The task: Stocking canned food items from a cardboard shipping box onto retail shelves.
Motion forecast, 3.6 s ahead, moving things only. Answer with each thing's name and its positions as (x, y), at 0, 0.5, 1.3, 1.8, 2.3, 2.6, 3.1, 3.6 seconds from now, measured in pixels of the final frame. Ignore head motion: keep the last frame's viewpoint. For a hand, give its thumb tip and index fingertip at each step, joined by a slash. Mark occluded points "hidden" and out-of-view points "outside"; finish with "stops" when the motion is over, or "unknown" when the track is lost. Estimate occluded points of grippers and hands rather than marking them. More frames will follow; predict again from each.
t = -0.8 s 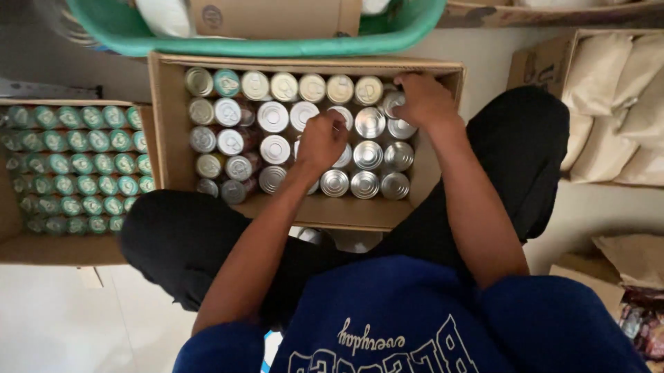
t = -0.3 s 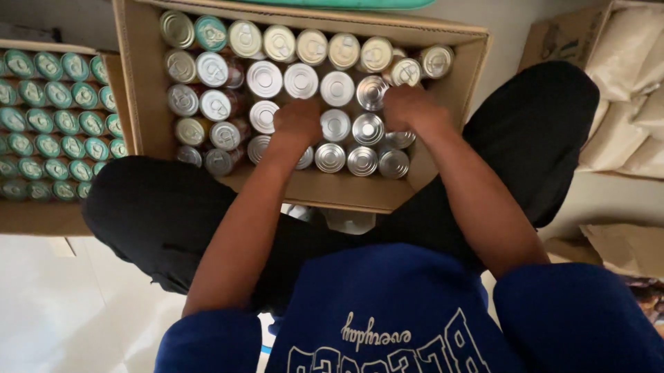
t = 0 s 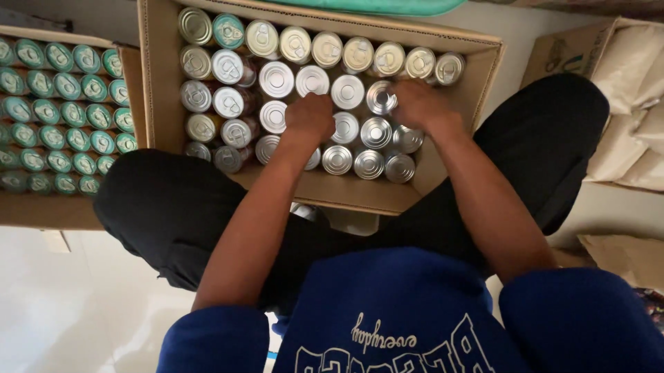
can with light blue and white label: (369, 164) (369, 164) (365, 156) (358, 107) (364, 33) outside hidden hidden
left hand: (327, 117)/(323, 111) (328, 132)/(328, 125) (351, 160)/(360, 128) (350, 137)/(353, 99) (345, 54)/(354, 0) unknown
right hand: (399, 112)/(389, 92) (365, 156)/(349, 150) (389, 165)/(356, 134) (381, 109)/(370, 78) (367, 64)/(373, 13) outside unknown

